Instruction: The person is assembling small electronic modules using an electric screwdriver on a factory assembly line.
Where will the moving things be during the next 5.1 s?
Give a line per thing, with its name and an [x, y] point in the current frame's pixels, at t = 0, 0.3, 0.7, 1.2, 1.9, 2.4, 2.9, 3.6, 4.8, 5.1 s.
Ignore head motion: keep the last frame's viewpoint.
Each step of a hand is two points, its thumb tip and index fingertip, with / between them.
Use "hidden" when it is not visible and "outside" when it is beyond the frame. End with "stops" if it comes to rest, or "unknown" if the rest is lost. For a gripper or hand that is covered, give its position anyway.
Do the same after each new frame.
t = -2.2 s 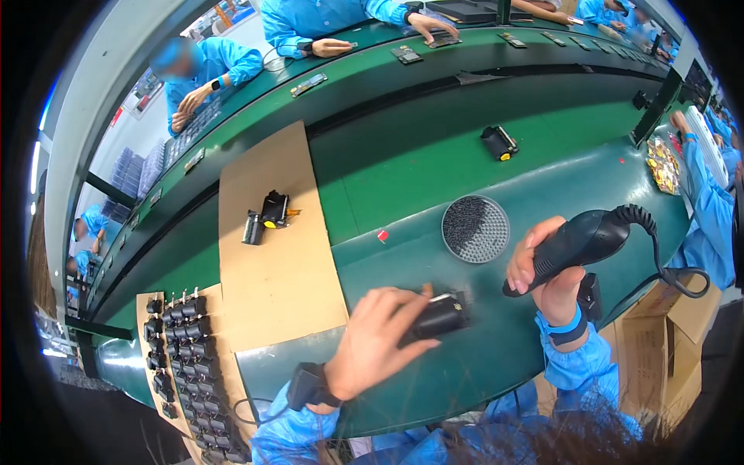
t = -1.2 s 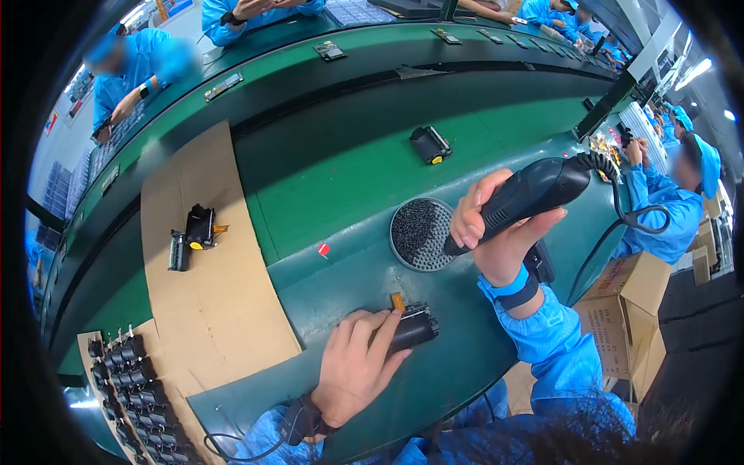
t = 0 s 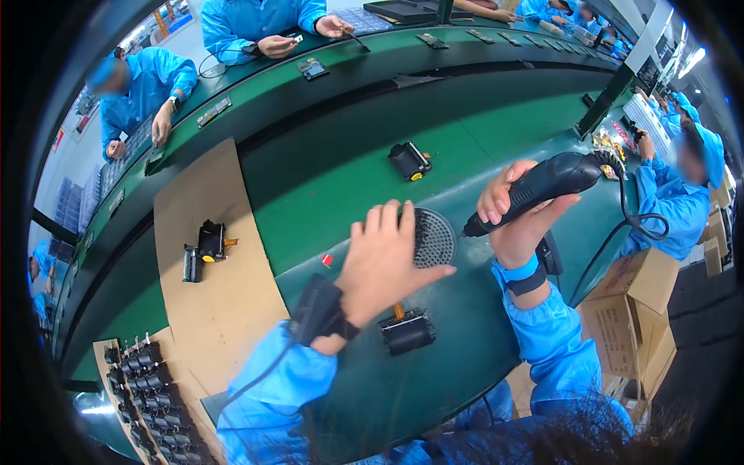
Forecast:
black electric screwdriver: [539, 187] [546, 188] [538, 197] [513, 204] [524, 197] [527, 195] [565, 200] [565, 236] [550, 190] [555, 190]
black module with orange ribbon cable: [408, 332] [408, 332] [408, 332] [441, 318] [460, 313] [463, 311] [469, 311] [474, 307] [488, 303] [492, 303]
round grey screw tray: [421, 242] [413, 245] [461, 227] stops
left hand: [442, 270]/[409, 202] [419, 281]/[421, 214] [413, 309]/[409, 257] [435, 347]/[430, 303] [452, 344]/[445, 298] [458, 344]/[449, 297] [463, 342]/[453, 295] [472, 341]/[461, 292] [484, 335]/[473, 290] [489, 333]/[476, 287]
right hand: [587, 202]/[511, 176] [591, 202]/[515, 176] [589, 214]/[502, 196] [566, 220]/[475, 210] [575, 210]/[486, 203] [578, 208]/[492, 200] [619, 218]/[533, 198] [624, 250]/[530, 244] [601, 200]/[519, 190] [602, 206]/[518, 195]

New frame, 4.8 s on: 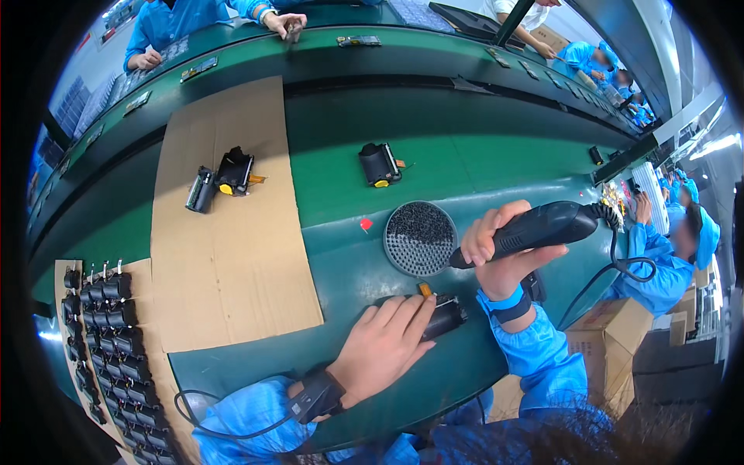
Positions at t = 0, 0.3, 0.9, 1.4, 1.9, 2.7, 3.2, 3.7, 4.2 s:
black electric screwdriver: [530, 231] [534, 234] [538, 231] [551, 290] [553, 296] [592, 261] [609, 266] [579, 257] [585, 258]
black module with orange ribbon cable: [439, 317] [448, 320] [453, 323] [453, 329] [458, 330] [508, 353] [414, 464] hidden outside
left hand: [430, 344]/[430, 301] [434, 344]/[434, 299] [436, 344]/[433, 298] [444, 347]/[438, 296] [448, 346]/[441, 296] [451, 349]/[450, 303] [389, 388]/[394, 356] outside outside
right hand: [575, 258]/[500, 222] [575, 263]/[498, 226] [581, 258]/[505, 223] [602, 317]/[517, 290] [591, 327]/[505, 294] [635, 277]/[578, 255] [643, 269]/[604, 253] [611, 252]/[583, 240] [614, 258]/[585, 243]

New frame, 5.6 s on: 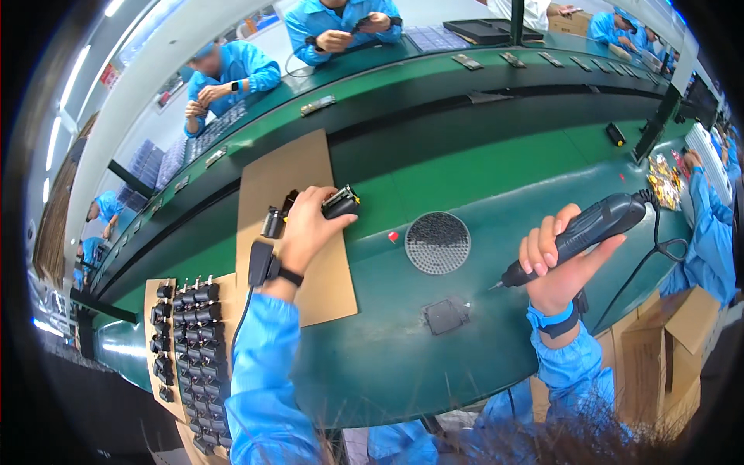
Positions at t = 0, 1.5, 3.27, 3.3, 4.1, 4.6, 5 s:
black electric screwdriver: [578, 235] [494, 213] [496, 215] [496, 215] [518, 271] [513, 270] [509, 282]
black module with orange ribbon cable: [339, 205] [452, 318] stops
left hand: [349, 219]/[335, 192] [453, 339]/[448, 301] stops
right hand: [626, 238]/[563, 229] [533, 228]/[466, 217] [530, 230]/[468, 220] [530, 231]/[468, 220] [580, 299]/[487, 271] [571, 296]/[480, 269] [551, 318]/[473, 281]

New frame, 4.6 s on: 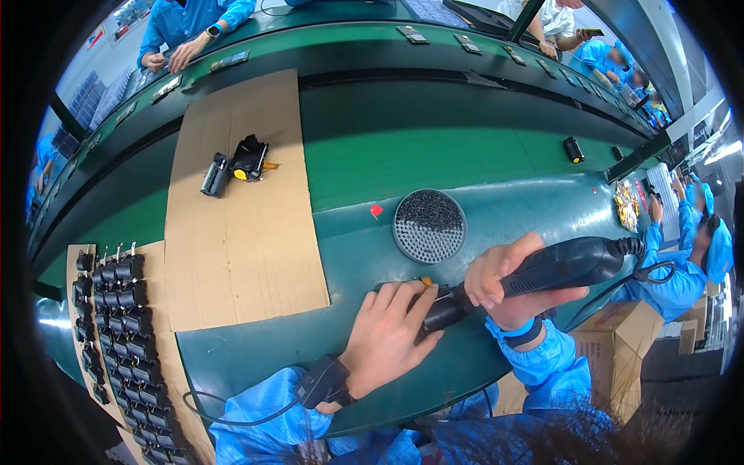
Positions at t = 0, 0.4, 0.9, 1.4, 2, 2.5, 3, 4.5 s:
black electric screwdriver: [544, 270] [538, 281] [544, 280] [530, 215] [535, 220] [536, 287] [526, 290] [578, 241]
black module with orange ribbon cable: [439, 310] [440, 309] [441, 311] [442, 310] [441, 312] [436, 312] [433, 314] [374, 323]
left hand: [435, 333]/[434, 289] [435, 334]/[435, 289] [437, 336]/[435, 290] [438, 335]/[434, 289] [436, 335]/[424, 283] [437, 336]/[423, 282] [436, 334]/[424, 282] [369, 354]/[383, 319]
right hand: [596, 300]/[508, 265] [578, 319]/[496, 277] [586, 311]/[504, 274] [574, 245]/[495, 207] [583, 249]/[504, 201] [588, 319]/[498, 285] [569, 325]/[480, 288] [610, 243]/[566, 229]

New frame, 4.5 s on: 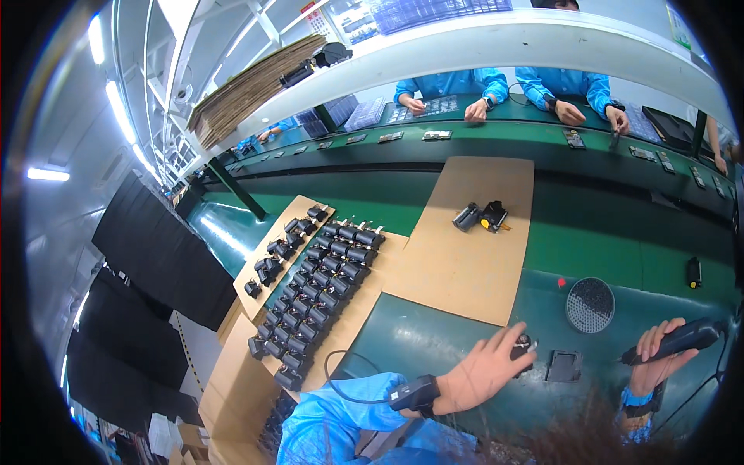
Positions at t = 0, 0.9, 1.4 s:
black module with orange ribbon cable: [522, 350] [248, 382] [267, 364]
left hand: [505, 372]/[529, 349] [258, 393]/[235, 372] [276, 376]/[261, 357]

